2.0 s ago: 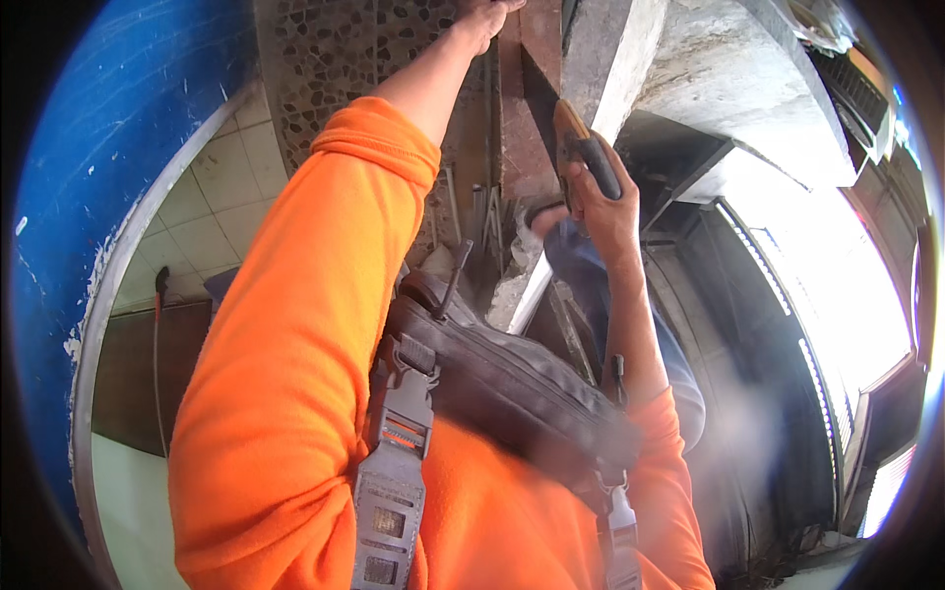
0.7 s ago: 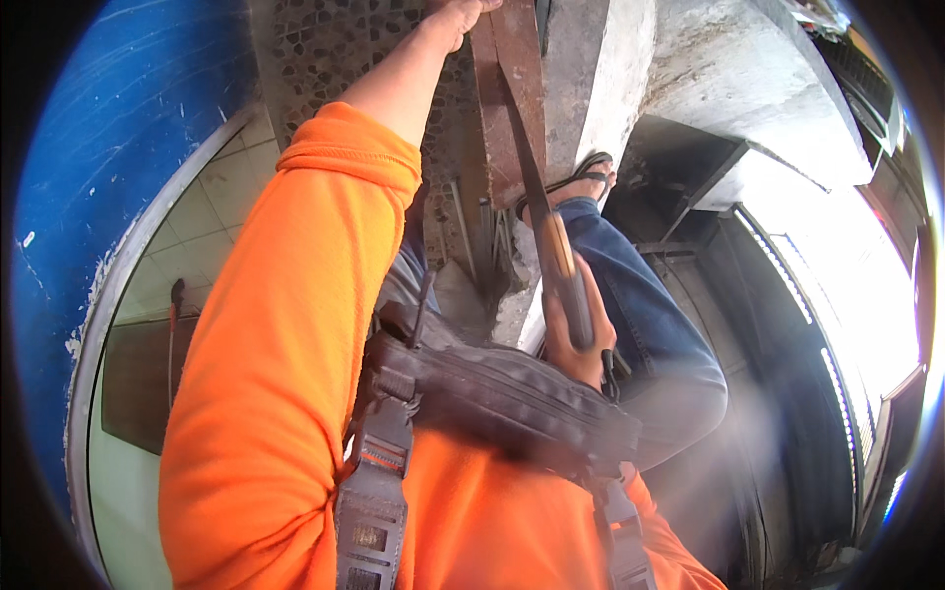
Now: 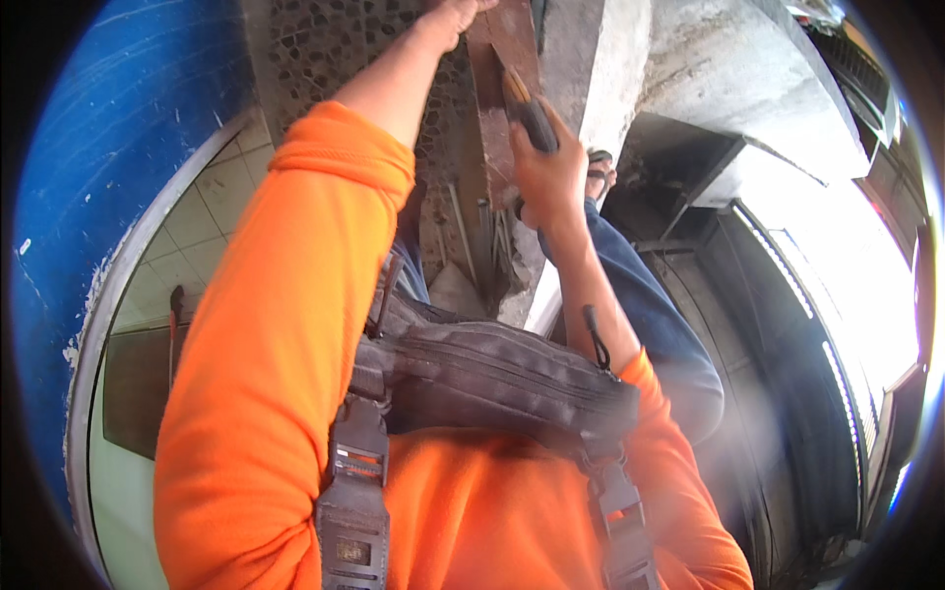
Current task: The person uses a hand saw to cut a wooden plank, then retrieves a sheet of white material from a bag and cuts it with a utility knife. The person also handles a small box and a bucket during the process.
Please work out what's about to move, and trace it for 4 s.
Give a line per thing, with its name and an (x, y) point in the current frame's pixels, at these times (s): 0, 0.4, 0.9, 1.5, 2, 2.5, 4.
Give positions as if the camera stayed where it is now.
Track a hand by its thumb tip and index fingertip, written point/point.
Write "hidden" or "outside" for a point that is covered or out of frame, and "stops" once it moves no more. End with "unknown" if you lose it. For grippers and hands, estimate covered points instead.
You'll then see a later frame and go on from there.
hand saw: (517, 96) (521, 130) (525, 104) (529, 179) (543, 233) (546, 243) (543, 209)
left hand: (497, 0)/outside outside outside outside outside outside outside
right hand: (519, 131)/(537, 102) (526, 175)/(547, 140) (529, 154)/(547, 123) (539, 236)/(559, 197) (556, 296)/(568, 251) (559, 313)/(574, 272) (553, 272)/(571, 232)

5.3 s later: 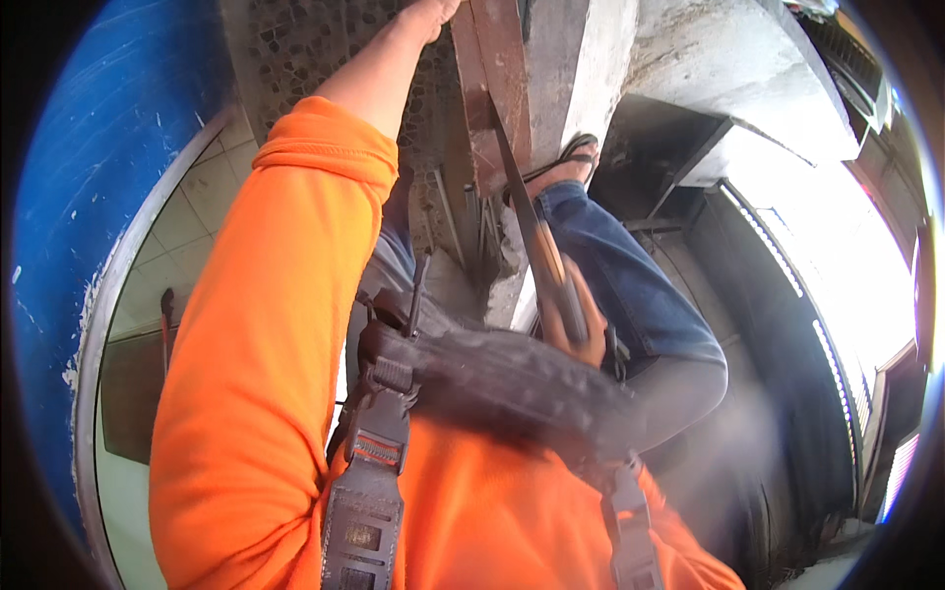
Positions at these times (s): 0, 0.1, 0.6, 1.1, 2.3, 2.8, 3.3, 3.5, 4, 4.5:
hand saw: (537, 236) (517, 147) (509, 121) (509, 131) (546, 247) (547, 260) (536, 235) (513, 125) (510, 132) (513, 145)
reddish-brown wooden plank: (495, 86) (490, 77) (491, 68) (486, 66) (488, 73) (487, 77) (480, 79) (492, 77) (489, 81) (494, 87)
right hand: (544, 269)/(559, 233) (530, 208)/(544, 176) (520, 178)/(534, 145) (519, 176)/(532, 148) (559, 289)/(571, 255) (555, 300)/(567, 269) (548, 283)/(562, 247) (518, 172)/(528, 146) (520, 186)/(531, 157) (522, 198)/(535, 170)

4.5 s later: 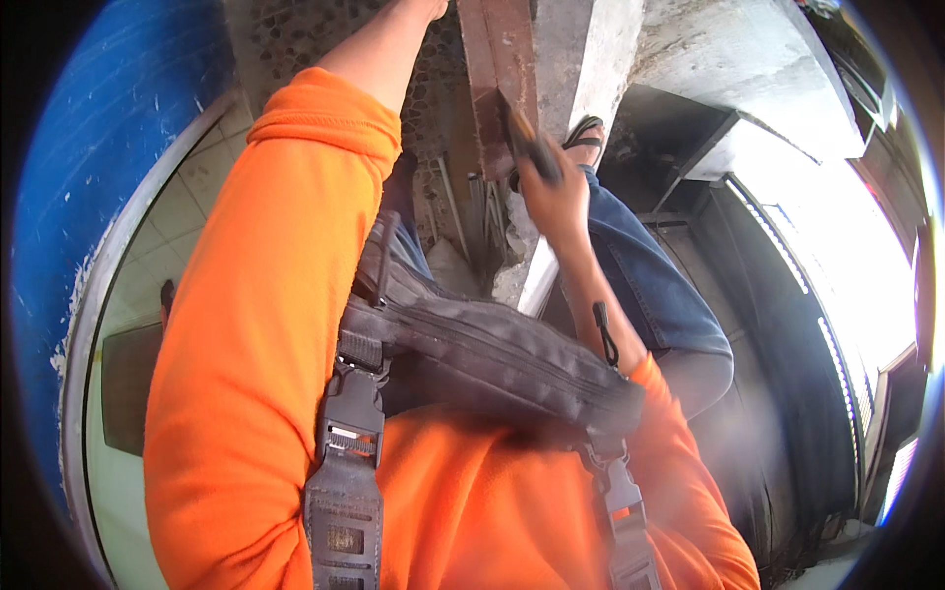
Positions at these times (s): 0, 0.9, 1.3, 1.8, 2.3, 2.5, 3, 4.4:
hand saw: (521, 130) (524, 147) (548, 215) (550, 251) (552, 260) (533, 151) (528, 148) (531, 160)
reddish-brown wooden plank: (501, 74) (507, 42) (512, 59) (505, 60) (505, 67) stops
right hand: (530, 184)/(544, 156) (521, 182)/(540, 154) (551, 246)/(568, 213) (558, 291)/(573, 259) (557, 294)/(574, 267) (538, 196)/(547, 175) (537, 204)/(550, 178) (535, 205)/(548, 182)

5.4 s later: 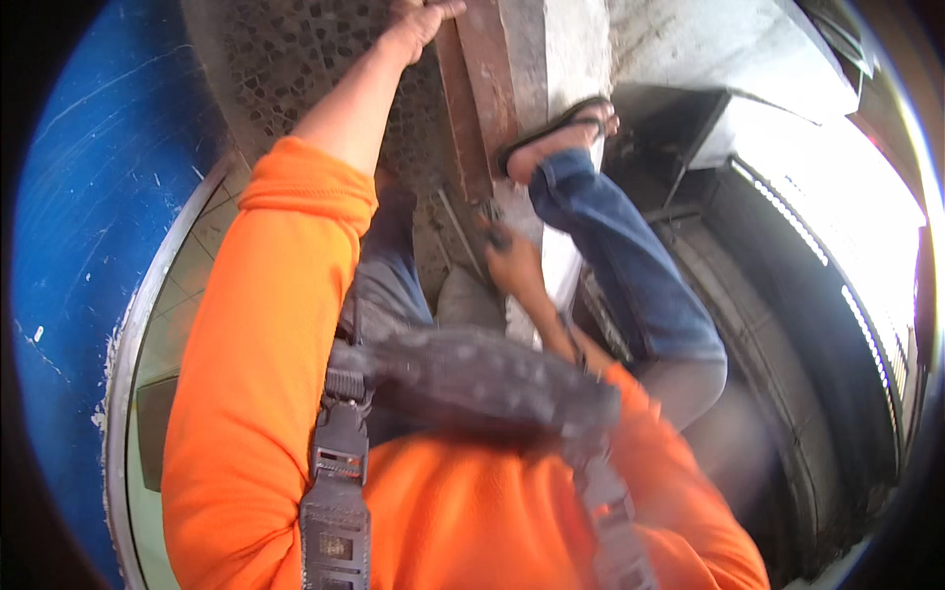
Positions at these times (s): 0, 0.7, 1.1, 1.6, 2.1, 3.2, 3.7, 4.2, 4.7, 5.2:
hand saw: (492, 226) (485, 256) (557, 201) (920, 297) (832, 195) (838, 88) (820, 81) outside outside outside
reddish-brown wooden plank: (480, 86) (280, 103) (105, 276) (312, 47) outside outside (313, 115) (333, 174) (341, 171) (314, 174)
left hand: (467, 7)/outside (208, 98)/(206, 91) (62, 327)/(57, 314) (200, 116)/(213, 114) outside (470, 6)/(463, 7) (286, 113)/(298, 107) (320, 209)/(322, 202) (329, 210)/(334, 205) (308, 213)/(316, 204)
right hand: (494, 257)/(500, 228) (503, 330)/(516, 285) (569, 289)/(599, 235) (844, 420)/(886, 352) (816, 355)/(829, 307) (901, 254)/(895, 255) (886, 268)/(869, 280) (413, 17)/outside outside outside

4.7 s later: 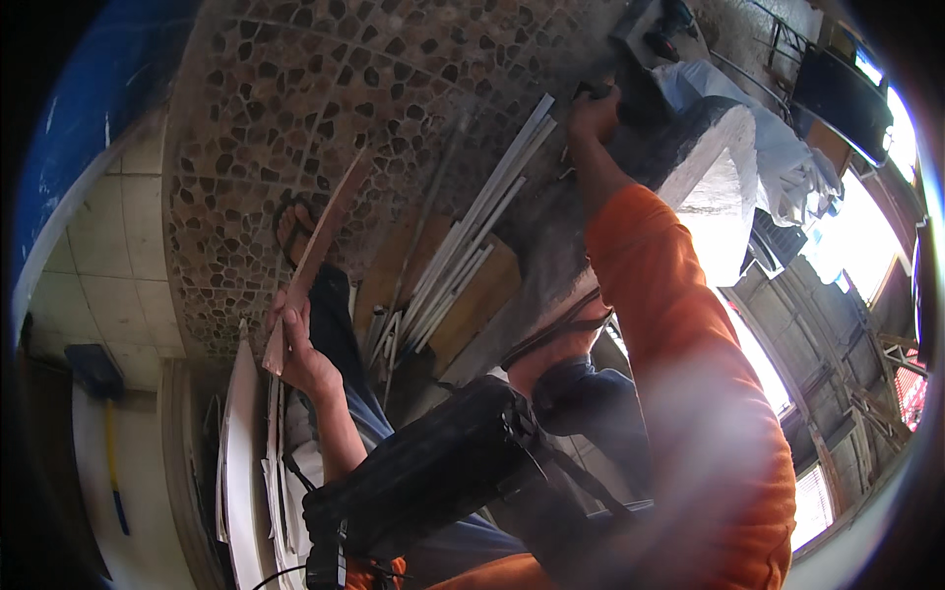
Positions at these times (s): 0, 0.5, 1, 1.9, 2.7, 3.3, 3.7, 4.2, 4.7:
hand saw: (605, 86) (590, 143) (656, 146) (562, 415) (563, 424) (560, 434) (576, 388) (567, 386) (566, 387)
reddish-brown wooden plank: (314, 254) (289, 250) (360, 223) (493, 281) stops
left hand: (284, 309)/(280, 293) (264, 314)/(267, 292) (203, 327)/(222, 286) (409, 255)/(395, 226) (495, 271)/(460, 265) (507, 257)/(463, 257) stops
right hand: (584, 93)/(609, 88) (590, 120)/(606, 124) (668, 246)/(691, 206) (549, 485)/(582, 454) (552, 494)/(580, 465) (555, 509)/(572, 479) (562, 463)/(582, 434) (557, 455)/(577, 424) (561, 449)/(575, 419)

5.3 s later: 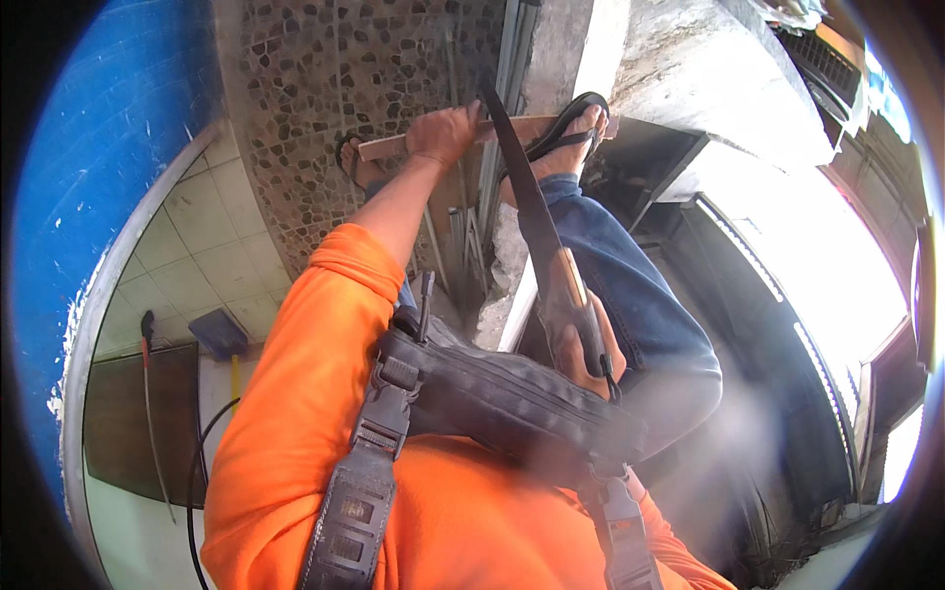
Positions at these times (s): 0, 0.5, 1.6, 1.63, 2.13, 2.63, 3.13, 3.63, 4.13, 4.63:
hand saw: (546, 243) (537, 238) (519, 165) (530, 190) (550, 250) (546, 249) (540, 213) (723, 167) (836, 212) (856, 170)
reddish-brown wooden plank: (487, 130) (480, 129) (482, 136) (482, 134) (486, 131) (485, 133) (481, 131) (522, 129) (403, 79) (290, 51)
left hand: (478, 107)/(457, 124) (475, 107)/(455, 122) (473, 115)/(453, 137) (472, 112)/(453, 134) (474, 104)/(457, 123) (475, 108)/(457, 125) (465, 103)/(450, 125) (501, 135)/(478, 130) (351, 122)/(346, 128) (285, 78)/(283, 92)
right hand: (564, 317)/(584, 286) (554, 311)/(576, 277) (536, 225)/(553, 200) (546, 249)/(562, 221) (568, 303)/(583, 271) (559, 308)/(577, 276) (566, 280)/(577, 252) (745, 296)/(714, 319) (825, 353)/(781, 384) (840, 320)/(817, 322)

